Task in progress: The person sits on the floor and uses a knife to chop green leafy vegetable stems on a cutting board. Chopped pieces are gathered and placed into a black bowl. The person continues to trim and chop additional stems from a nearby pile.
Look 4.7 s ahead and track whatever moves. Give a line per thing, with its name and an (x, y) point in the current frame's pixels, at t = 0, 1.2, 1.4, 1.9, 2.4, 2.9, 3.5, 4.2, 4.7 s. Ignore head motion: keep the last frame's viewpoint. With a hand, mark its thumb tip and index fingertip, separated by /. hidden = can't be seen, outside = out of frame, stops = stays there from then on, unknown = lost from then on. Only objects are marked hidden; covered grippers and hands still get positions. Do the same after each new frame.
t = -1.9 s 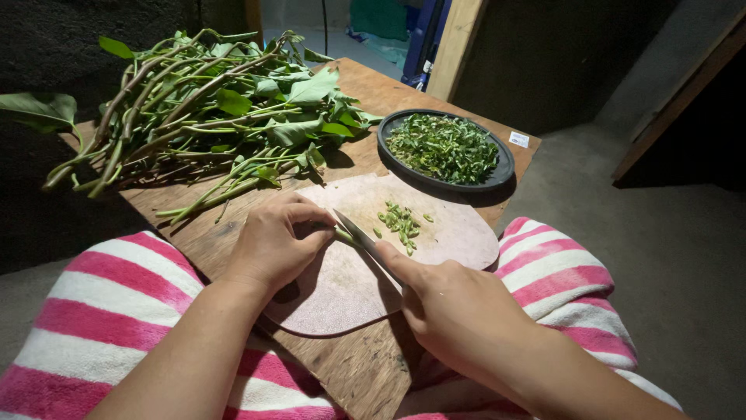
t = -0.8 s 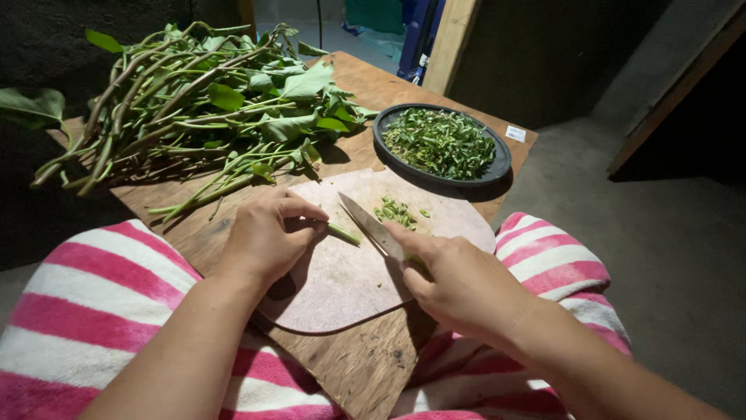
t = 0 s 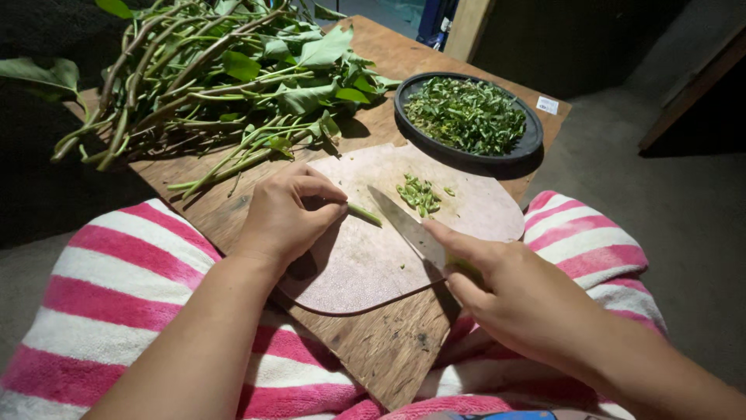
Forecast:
kitchen knife with green handle: (434, 251) (435, 270) (431, 268) (383, 225) (437, 221) (430, 254) (427, 261) (428, 268) (407, 247)
right hand: (439, 274)/(417, 224) (447, 302)/(426, 249) (454, 308)/(430, 249) (407, 253)/(377, 207) (437, 244)/(421, 188) (439, 286)/(420, 235) (439, 296)/(416, 247) (434, 293)/(397, 237) (425, 278)/(394, 225)

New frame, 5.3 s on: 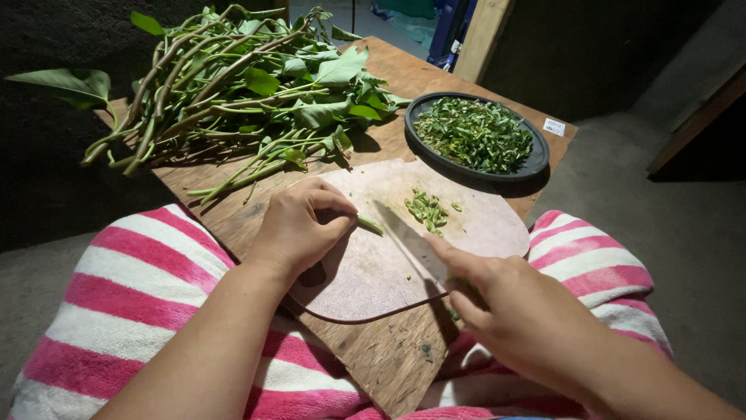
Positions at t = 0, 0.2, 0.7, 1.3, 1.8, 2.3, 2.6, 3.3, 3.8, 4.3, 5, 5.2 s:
kitchen knife with green handle: (436, 265) (440, 268) (435, 275) (398, 241) (426, 260) (442, 260) (436, 266) (437, 273) (445, 279) (393, 235) (427, 240) (421, 245)
right hand: (453, 298)/(426, 245) (460, 303)/(434, 255) (441, 308)/(417, 250) (405, 266)/(384, 210) (444, 298)/(420, 244) (444, 286)/(421, 235) (440, 293)/(414, 238) (452, 307)/(430, 252) (461, 314)/(424, 253) (410, 264)/(384, 213) (446, 274)/(423, 219) (439, 277)/(413, 225)

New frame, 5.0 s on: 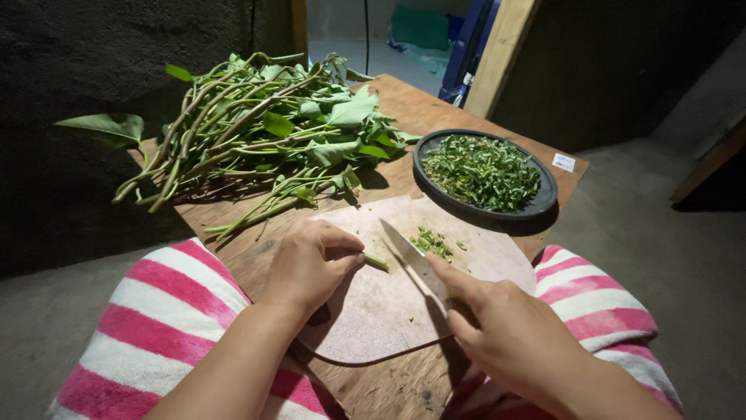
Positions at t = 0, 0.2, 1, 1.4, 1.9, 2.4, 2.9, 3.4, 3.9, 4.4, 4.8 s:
kitchen knife with green handle: (434, 280) (428, 285) (431, 294) (435, 301) (403, 273) (447, 288) (442, 295) (438, 305) (437, 305) (401, 276) (433, 287)
right hand: (452, 316)/(429, 259) (445, 319)/(420, 265) (446, 332)/(422, 268) (452, 342)/(431, 278) (413, 306)/(394, 253) (451, 316)/(431, 265) (460, 328)/(433, 273) (445, 338)/(420, 277) (449, 341)/(422, 278) (416, 310)/(385, 248) (453, 323)/(427, 269)

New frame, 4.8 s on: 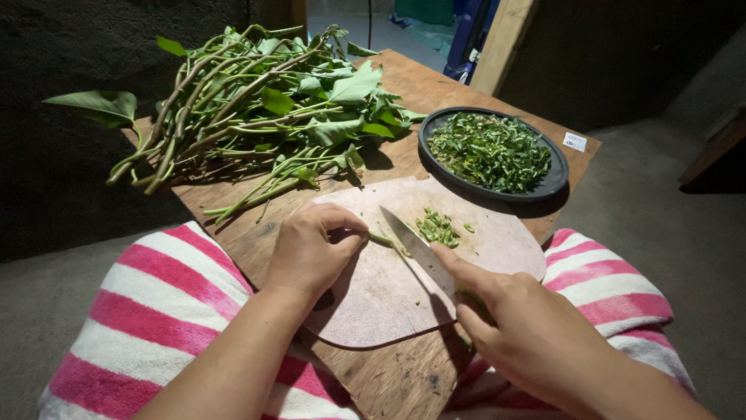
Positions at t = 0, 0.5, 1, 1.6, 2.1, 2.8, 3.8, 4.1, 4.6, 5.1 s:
kitchen knife with green handle: (441, 272) (442, 285) (445, 292) (448, 294) (415, 264) (444, 282) (448, 297) (448, 298) (406, 256) (452, 285)
right hand: (461, 310)/(434, 254) (449, 317)/(424, 253) (460, 326)/(436, 262) (473, 331)/(443, 268) (429, 301)/(403, 244) (469, 321)/(444, 263) (472, 334)/(440, 274) (461, 333)/(432, 269) (419, 290)/(400, 234) (469, 319)/(438, 265)

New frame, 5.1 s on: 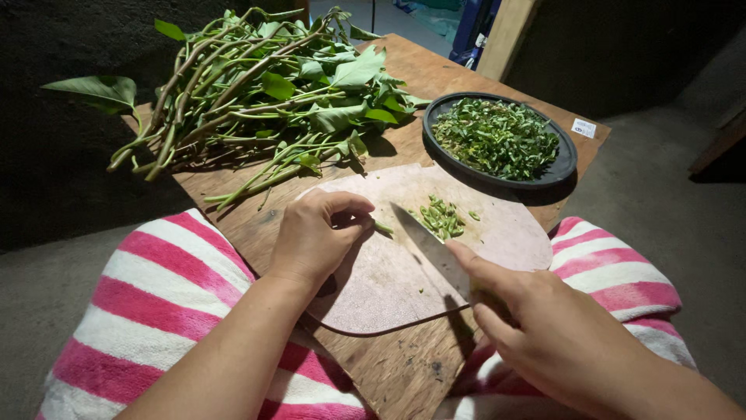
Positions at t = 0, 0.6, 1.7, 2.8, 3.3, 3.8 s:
kitchen knife with green handle: (456, 272) (452, 285) (422, 252) (451, 276) (451, 285) (410, 244)
right hand: (472, 306)/(442, 251) (472, 322)/(442, 256) (434, 276)/(414, 225) (475, 319)/(449, 254) (467, 321)/(439, 255) (420, 276)/(400, 216)

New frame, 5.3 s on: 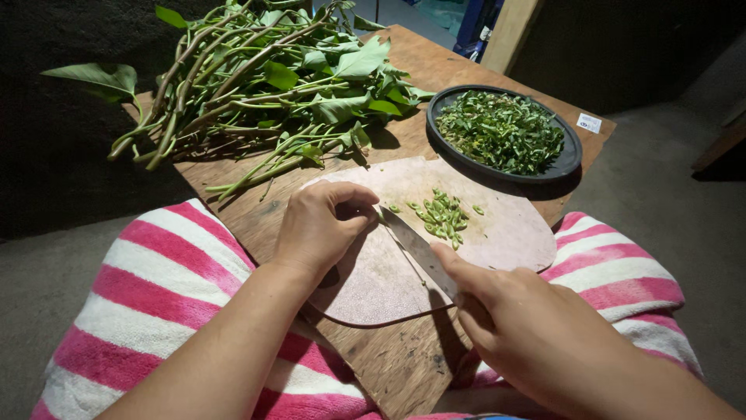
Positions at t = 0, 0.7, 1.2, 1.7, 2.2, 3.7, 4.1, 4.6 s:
kitchen knife with green handle: (443, 274) (427, 243) (433, 259) (405, 231) (498, 213) (461, 230) (469, 215) (495, 186)
small heap of chopped stem pieces: (442, 216) (442, 216) (442, 216) (442, 216) (456, 210) (433, 200) (443, 183) (470, 155)
left hand: (365, 218)/(372, 199) (370, 216)/(369, 193) (372, 215)/(370, 194) (374, 215)/(369, 195) (442, 252)/(428, 191) (423, 222)/(411, 187) (430, 209)/(423, 182) (449, 179)/(452, 154)
right hand: (464, 306)/(440, 250) (445, 270)/(417, 216) (443, 291)/(412, 232) (415, 258)/(393, 200) (499, 236)/(502, 199) (468, 235)/(445, 213) (475, 221)/(448, 208) (496, 190)/(477, 168)

